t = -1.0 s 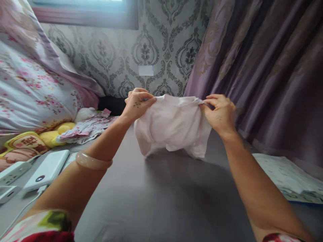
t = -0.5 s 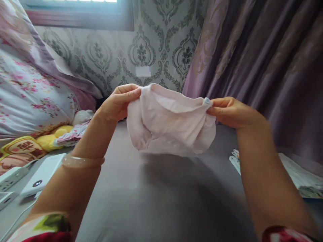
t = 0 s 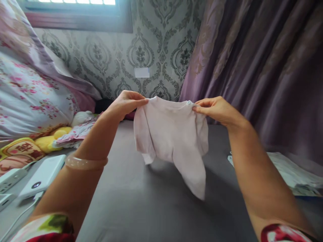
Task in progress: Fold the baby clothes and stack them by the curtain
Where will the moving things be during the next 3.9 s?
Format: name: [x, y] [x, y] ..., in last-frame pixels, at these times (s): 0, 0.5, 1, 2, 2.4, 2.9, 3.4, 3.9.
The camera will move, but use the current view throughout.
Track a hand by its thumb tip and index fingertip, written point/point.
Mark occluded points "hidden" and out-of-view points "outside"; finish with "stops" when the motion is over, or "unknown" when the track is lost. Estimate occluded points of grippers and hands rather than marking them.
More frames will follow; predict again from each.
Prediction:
white long-sleeved baby shirt: [173, 136] [172, 137] [168, 125] [162, 178] [162, 168] [162, 162] stops
left hand: [149, 102]/[146, 105] [150, 94]/[149, 97] [140, 94]/[141, 91] [145, 142]/[147, 141] [147, 136]/[147, 136] [149, 134]/[148, 134] [157, 142]/[154, 137] [157, 142]/[154, 137]
right hand: [197, 110]/[200, 112] [193, 101]/[192, 104] [203, 102]/[200, 98] [176, 141]/[177, 143] [175, 138]/[176, 140] [174, 135]/[175, 136] [165, 144]/[167, 138] [187, 134]/[184, 135]

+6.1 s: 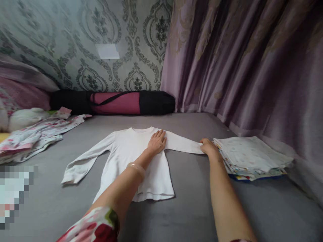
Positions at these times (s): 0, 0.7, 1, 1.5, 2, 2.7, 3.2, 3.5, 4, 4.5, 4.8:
white long-sleeved baby shirt: [138, 157] [136, 157] [136, 157] [136, 157] [136, 157] [135, 161] [136, 158] [132, 158] [136, 157] stops
left hand: [166, 138]/[165, 132] [165, 142]/[166, 133] [167, 140]/[165, 133] [167, 138]/[164, 133] [101, 144]/[101, 139] [84, 160]/[83, 154] [80, 166]/[78, 161] [58, 149]/[66, 144] [50, 157]/[47, 156] [56, 150]/[54, 149] [54, 151]/[57, 148]
right hand: [204, 147]/[199, 144] [162, 136]/[166, 133] [172, 140]/[179, 137] [189, 145]/[194, 140] [157, 138]/[160, 131] [141, 135]/[145, 128] [112, 139]/[118, 132] unknown

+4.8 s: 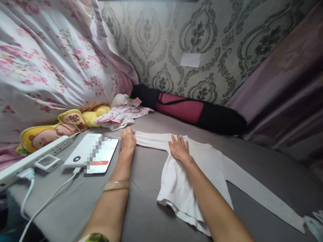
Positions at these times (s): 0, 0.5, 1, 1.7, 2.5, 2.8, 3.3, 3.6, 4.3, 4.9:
white long-sleeved baby shirt: [194, 173] [195, 172] [195, 172] [195, 172] [197, 179] [198, 177] [199, 179] [199, 182] [195, 179] [195, 179]
left hand: [132, 133]/[133, 131] [150, 136]/[150, 136] [141, 136]/[138, 131] [140, 136]/[135, 129] [162, 201]/[165, 186] [159, 195]/[168, 189] [155, 194]/[162, 201] [151, 191]/[155, 201] [188, 177]/[184, 163] [181, 177]/[182, 163]
right hand: [170, 142]/[173, 136] [162, 142]/[167, 135] [157, 140]/[162, 135] [213, 172]/[210, 164] outside/[229, 234] outside/[229, 237] outside/[234, 240] outside [197, 182]/[196, 167] [201, 180]/[201, 165]

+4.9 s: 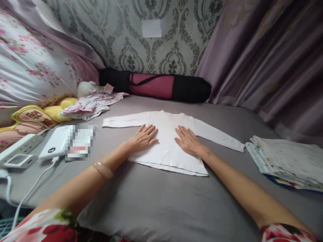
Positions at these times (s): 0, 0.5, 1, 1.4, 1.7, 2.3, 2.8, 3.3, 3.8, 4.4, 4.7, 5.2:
left hand: [158, 141]/[159, 131] [147, 159]/[152, 141] [160, 144]/[162, 141] [153, 144]/[160, 136] [152, 143]/[158, 135] [169, 155]/[163, 138] [170, 155]/[161, 138] [170, 155]/[159, 137] [170, 152]/[158, 137] [169, 153]/[158, 137] [169, 154]/[158, 137] [167, 152]/[155, 137]
right hand: [175, 139]/[176, 130] [181, 173]/[173, 159] [175, 134]/[169, 130] [163, 143]/[164, 132] [161, 170]/[153, 156] [170, 126]/[173, 120] [161, 123]/[163, 117] [156, 116]/[160, 111] [153, 117]/[156, 111] [140, 126]/[140, 125] [142, 120]/[141, 121] [145, 120]/[141, 120]

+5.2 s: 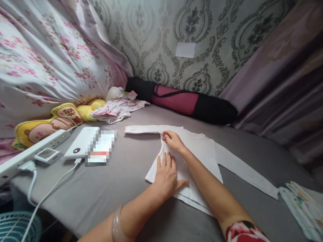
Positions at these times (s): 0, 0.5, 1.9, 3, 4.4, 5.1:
white long-sleeved baby shirt: [189, 163] [186, 161] stops
left hand: [187, 178]/[173, 157] [165, 160]/[165, 154] [231, 206]/[223, 182] [221, 201]/[222, 191] [195, 181]/[194, 176] [217, 162]/[216, 158]
right hand: [166, 136]/[160, 134] [163, 148]/[162, 139] [231, 163]/[226, 163] [203, 167]/[202, 156] [271, 183]/[266, 182] [269, 162]/[271, 163]

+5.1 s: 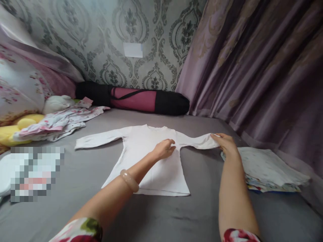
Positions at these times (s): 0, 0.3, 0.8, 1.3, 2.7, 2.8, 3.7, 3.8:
left hand: [174, 147]/[175, 144] [174, 139]/[178, 136] [182, 144]/[178, 134] [184, 148]/[179, 133] [146, 131]/[144, 128] [145, 132]/[143, 127] [138, 138]/[141, 132] [138, 137]/[139, 133]
right hand: [210, 135]/[212, 136] [205, 121]/[208, 121] [208, 120]/[210, 120] [195, 118]/[197, 116] [167, 134]/[170, 129] [164, 135]/[170, 130] stops

